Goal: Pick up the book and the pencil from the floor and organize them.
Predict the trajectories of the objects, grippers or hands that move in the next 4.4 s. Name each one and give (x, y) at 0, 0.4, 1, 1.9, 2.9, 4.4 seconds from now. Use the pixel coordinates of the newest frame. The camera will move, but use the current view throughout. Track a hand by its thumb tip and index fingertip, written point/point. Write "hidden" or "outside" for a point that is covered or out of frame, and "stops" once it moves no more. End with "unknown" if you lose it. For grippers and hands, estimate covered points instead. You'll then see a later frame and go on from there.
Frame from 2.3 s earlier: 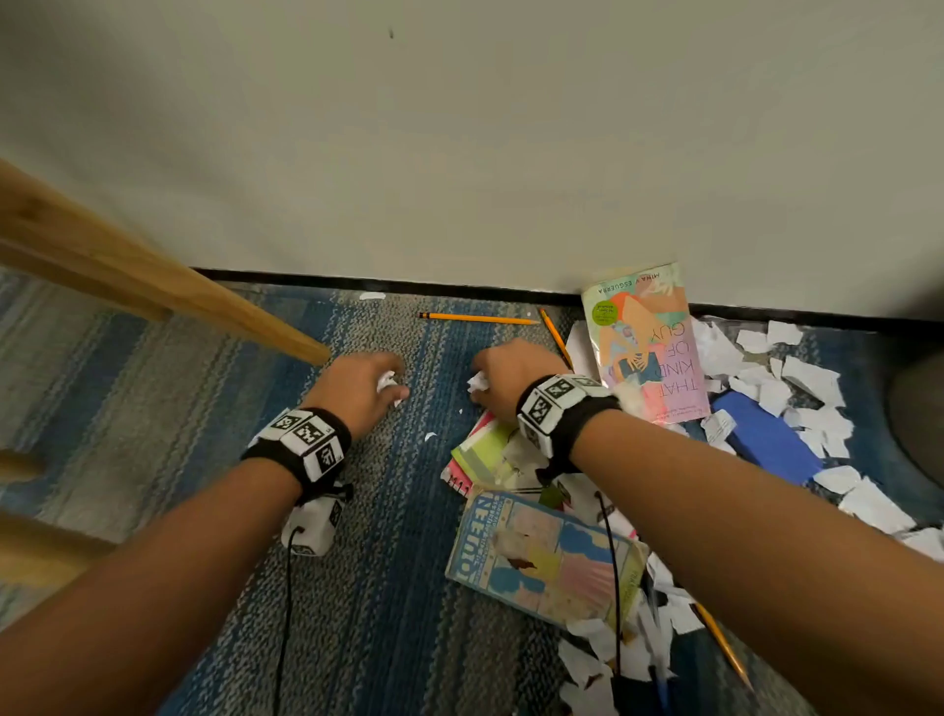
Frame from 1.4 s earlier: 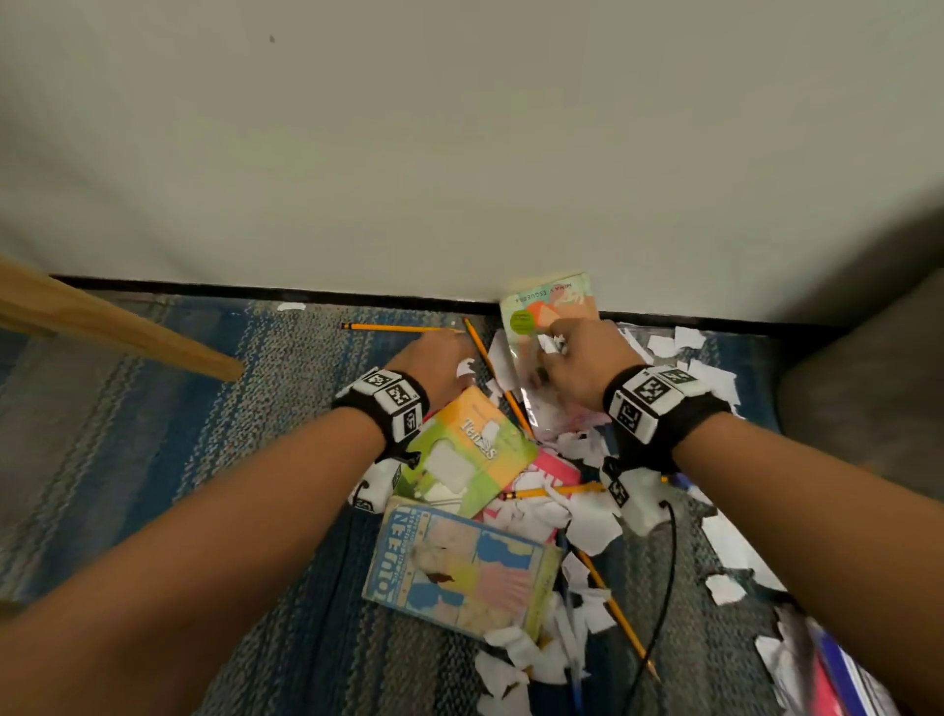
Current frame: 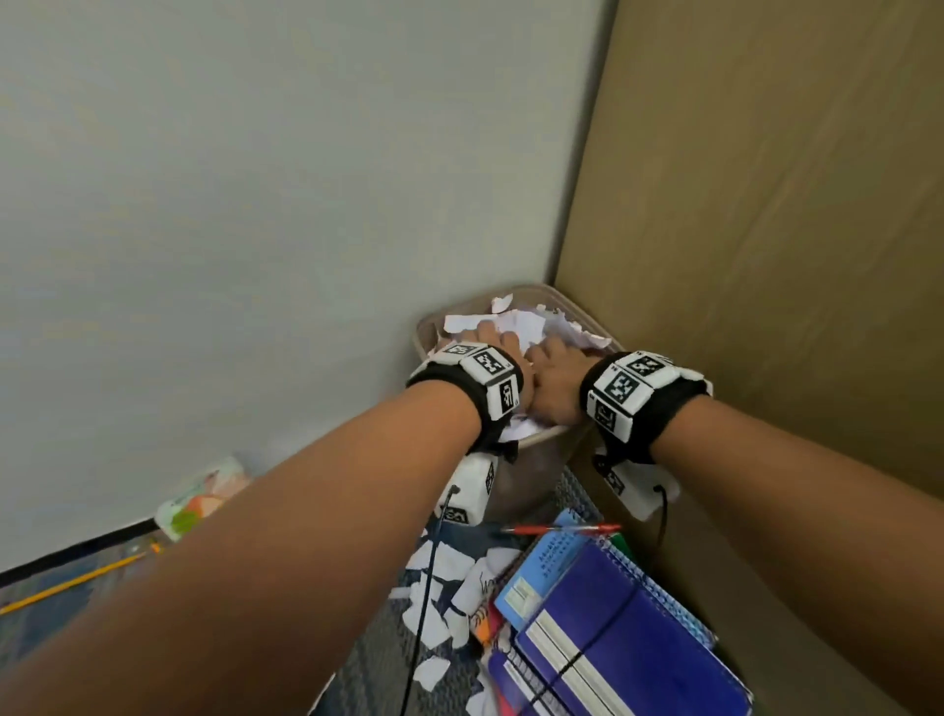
light blue illustrated book: outside outside outside outside outside (25, 715)
right hand: (516, 401)/(525, 354) (526, 421)/(523, 408) (519, 361)/(513, 334) (336, 600)/(362, 595) (118, 704)/(141, 695) (172, 664)/(194, 640)

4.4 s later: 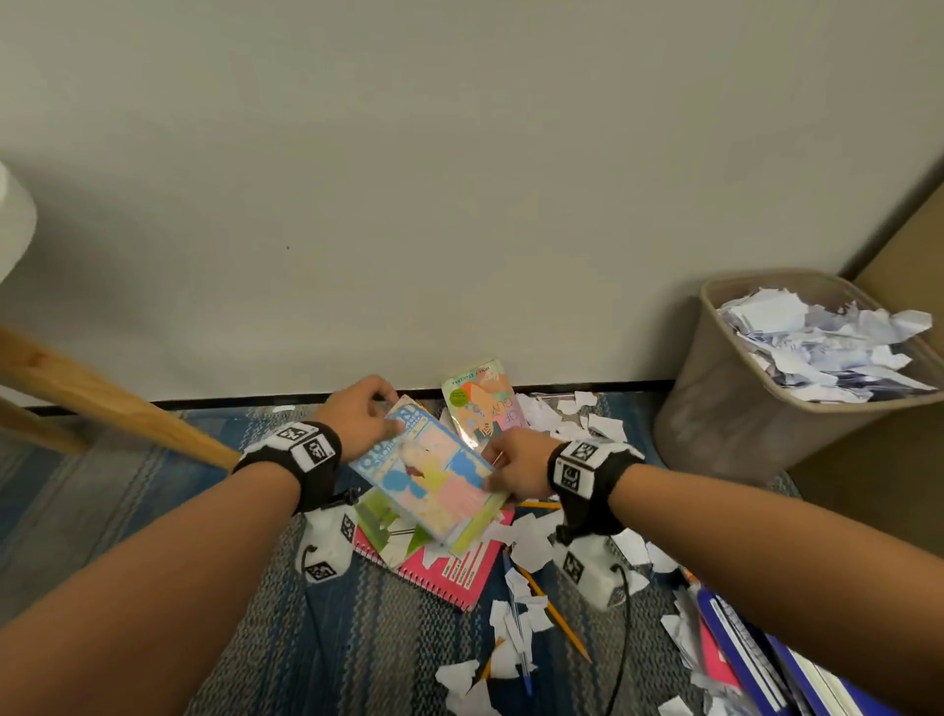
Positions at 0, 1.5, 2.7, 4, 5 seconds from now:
light blue illustrated book: (428, 471) (325, 600) stops
green and orange booklet: (386, 524) (430, 496) (460, 379) (305, 539) (299, 491)
pink spiral notebook: (443, 564) (456, 550) (446, 446) (286, 612) (320, 640)
pink pastel paperback book: (484, 404) (484, 404) hidden (471, 422) (300, 579)
left hand: (399, 425)/(398, 408) (399, 509)/(385, 498) (398, 342)/(412, 361) (310, 502)/(296, 491) (298, 519)/(279, 495)
right hand: (482, 483)/(488, 476) (543, 550)/(531, 520) (508, 386)/(507, 398) (495, 414)/(491, 409) (606, 517)/(607, 518)

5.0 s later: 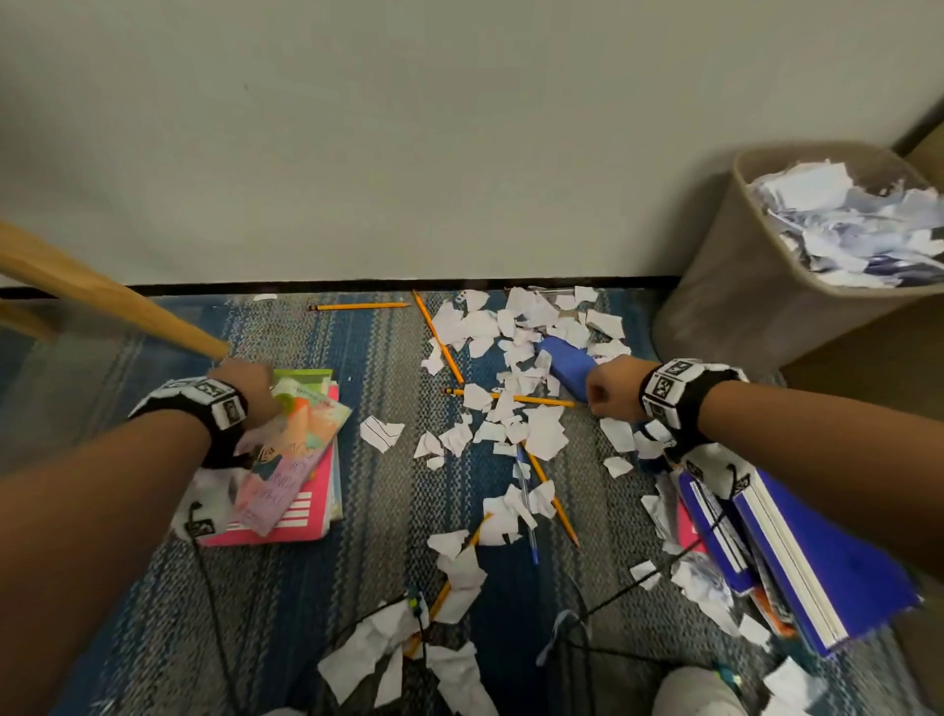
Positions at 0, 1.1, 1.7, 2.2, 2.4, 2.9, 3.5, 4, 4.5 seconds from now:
pink pastel paperback book: (288, 452) (308, 398) stops
yellow pencil: (360, 306) (360, 306) (360, 306) (360, 306) (338, 278) (390, 302) (354, 293) (412, 284) (399, 293)
yellow pencil: (438, 337) (438, 337) (483, 266) (287, 360) (285, 385) (282, 389) (307, 327) (407, 306) (396, 317)
yellow pencil: (513, 397) (513, 397) (490, 412) (508, 357) (521, 319) (516, 322) (520, 332) (539, 317) (530, 343)
left hand: (287, 404)/(266, 381) (443, 368)/(457, 359) (473, 274)/(477, 270) (358, 319)/(354, 328) (353, 337)/(351, 345) (357, 346)/(351, 346) (391, 321)/(389, 310) (405, 312)/(399, 313) (392, 322)/(383, 329)
right hand: (597, 407)/(598, 409) (559, 394)/(553, 380) (533, 425)/(539, 417) (544, 354)/(533, 329) (567, 324)/(555, 289) (559, 317)/(554, 295) (570, 330)/(557, 316) (580, 332)/(586, 338) (573, 351)/(571, 344)

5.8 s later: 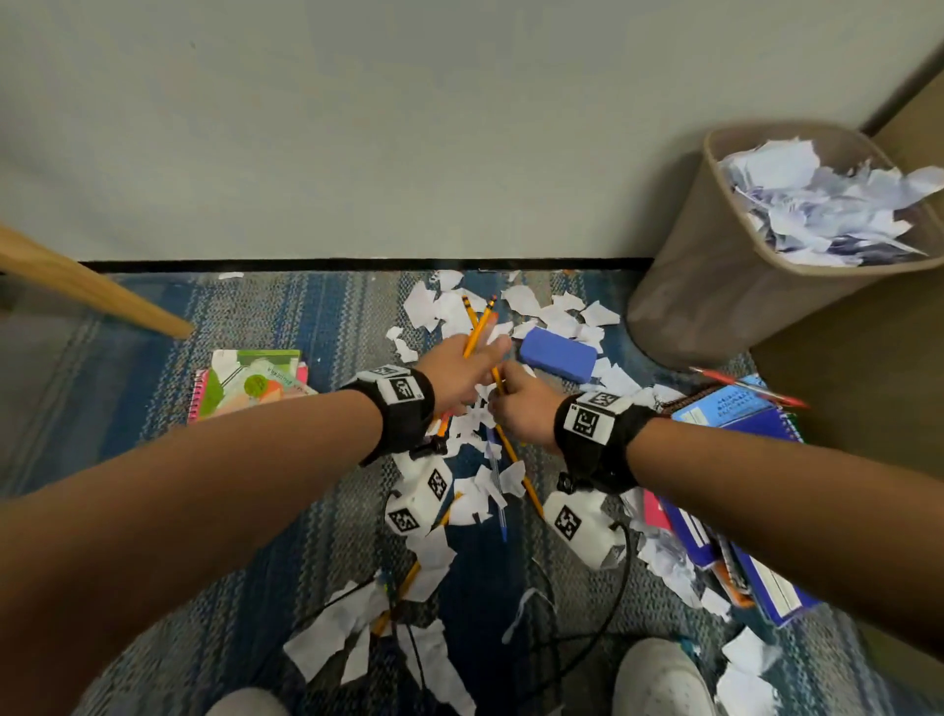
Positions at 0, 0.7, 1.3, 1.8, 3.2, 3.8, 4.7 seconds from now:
yellow pencil: (475, 334) (465, 473) (439, 392) (407, 315) (391, 341) (257, 305) (273, 352)
yellow pencil: (470, 319) (458, 479) (431, 397) (399, 319) (386, 346) (249, 300) (252, 358)
yellow pencil: (497, 378) (453, 471) (435, 390) (403, 311) (393, 334) (253, 293) (244, 357)
yellow pencil: (519, 469) (517, 461) (482, 431) (492, 385) (415, 353) (264, 301) (263, 356)
yellow pencil: (416, 565) (416, 565) (415, 487) (384, 385) (385, 430) hidden hidden
blue and clear pen: (497, 487) (497, 487) (519, 510) hidden (399, 405) hidden hidden
left hand: (507, 331)/(491, 361) (454, 496)/(426, 490) (438, 414)/(411, 419) (419, 332)/(400, 354) (416, 348)/(428, 347) (256, 327)/(252, 325) (248, 380)/(237, 346)
right hand: (487, 404)/(488, 390) (513, 467)/(529, 464) (484, 457)/(511, 449) (488, 450)/(504, 402) (414, 345)/(404, 351) (425, 355)/(426, 363) (492, 373)/(492, 375)

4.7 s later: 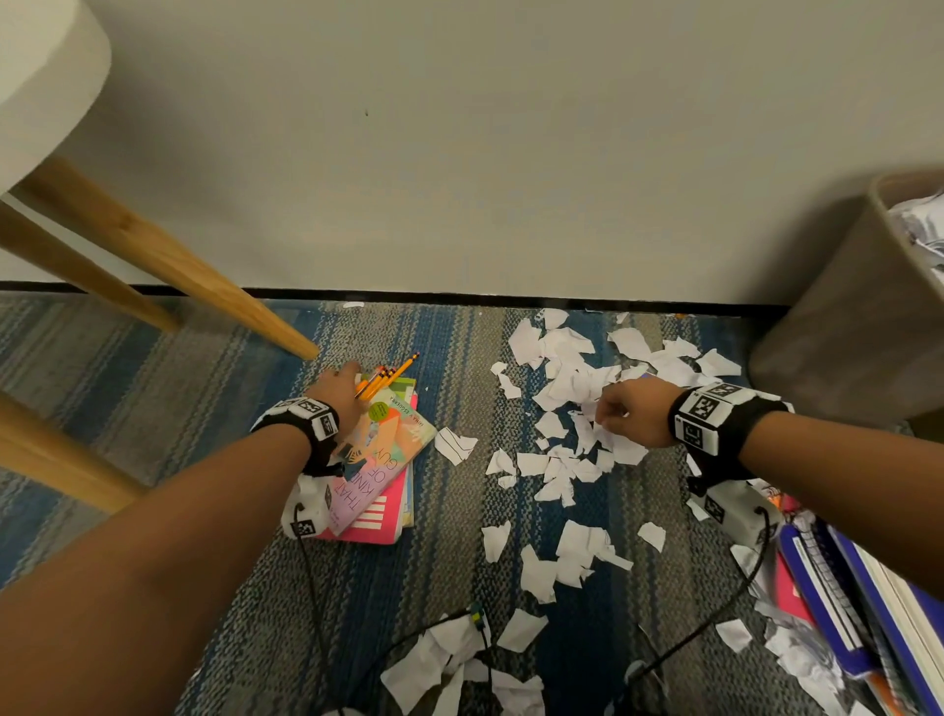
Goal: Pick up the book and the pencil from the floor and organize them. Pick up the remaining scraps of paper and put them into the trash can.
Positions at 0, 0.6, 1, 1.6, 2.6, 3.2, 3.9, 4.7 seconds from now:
yellow pencil: (364, 382) (383, 369) (366, 376) (359, 382) (358, 374) (331, 408) stops
yellow pencil: (379, 382) (383, 384) (382, 386) (375, 391) (374, 391) (347, 412) stops
blue and black board eraser: (676, 402) (676, 402) (676, 402) (676, 402) (657, 394) (664, 419) (660, 400) (386, 294)
left hand: (364, 403)/(356, 370) (377, 407)/(356, 367) (379, 407)/(357, 374) (335, 399)/(349, 376) (341, 394)/(336, 374) (547, 414)/(572, 378) (610, 436)/(652, 431) (365, 311)/(364, 283)
right hand: (603, 420)/(600, 421) (618, 428)/(612, 427) (635, 422)/(627, 420) (645, 417)/(635, 416) (668, 410)/(658, 409) (711, 444)/(672, 419) (746, 425)/(723, 429) (672, 406)/(665, 408)

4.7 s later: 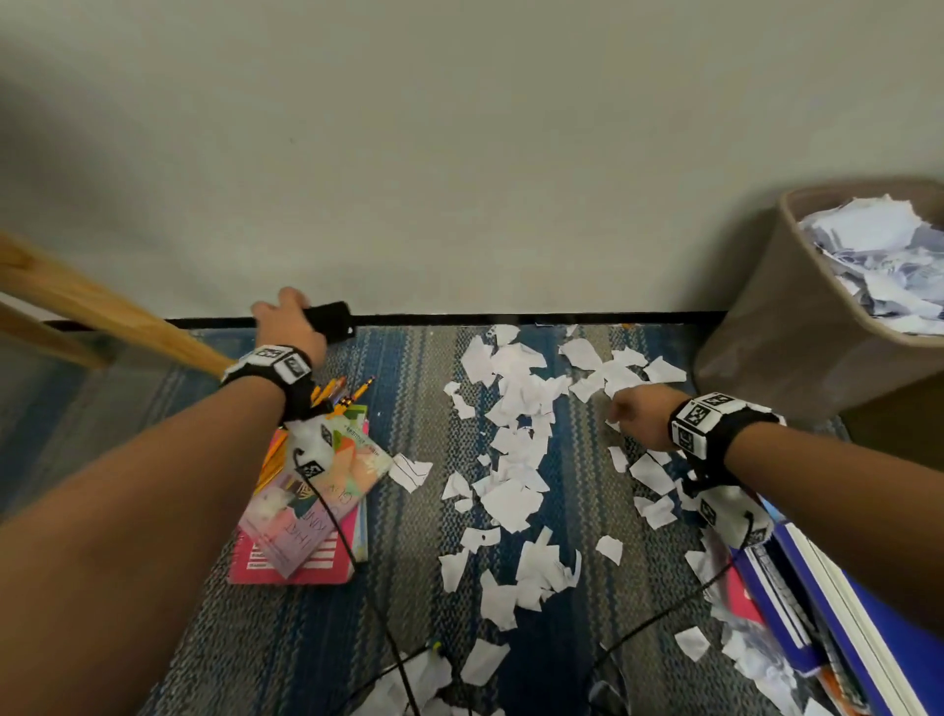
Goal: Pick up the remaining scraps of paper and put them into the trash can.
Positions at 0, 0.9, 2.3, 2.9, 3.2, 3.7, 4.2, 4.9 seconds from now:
blue and black board eraser: (325, 322) (303, 369) stops
pile of torn white paper scraps: (516, 428) (516, 428) (525, 440) (522, 449) (519, 444) (521, 440) (533, 447) (508, 452)
left hand: (306, 339)/(304, 311) (307, 318)/(301, 327) (525, 352)/(518, 321) (531, 401)/(531, 384) (497, 368)/(489, 349) (517, 370)/(500, 331) (516, 429)/(518, 391) (441, 692)/(514, 654)
right hand: (620, 416)/(615, 419) (552, 402)/(575, 360) (595, 388)/(625, 360) (530, 386)/(533, 355) (525, 354)/(532, 318) (533, 384)/(533, 349) (598, 399)/(610, 367) outside/(522, 694)

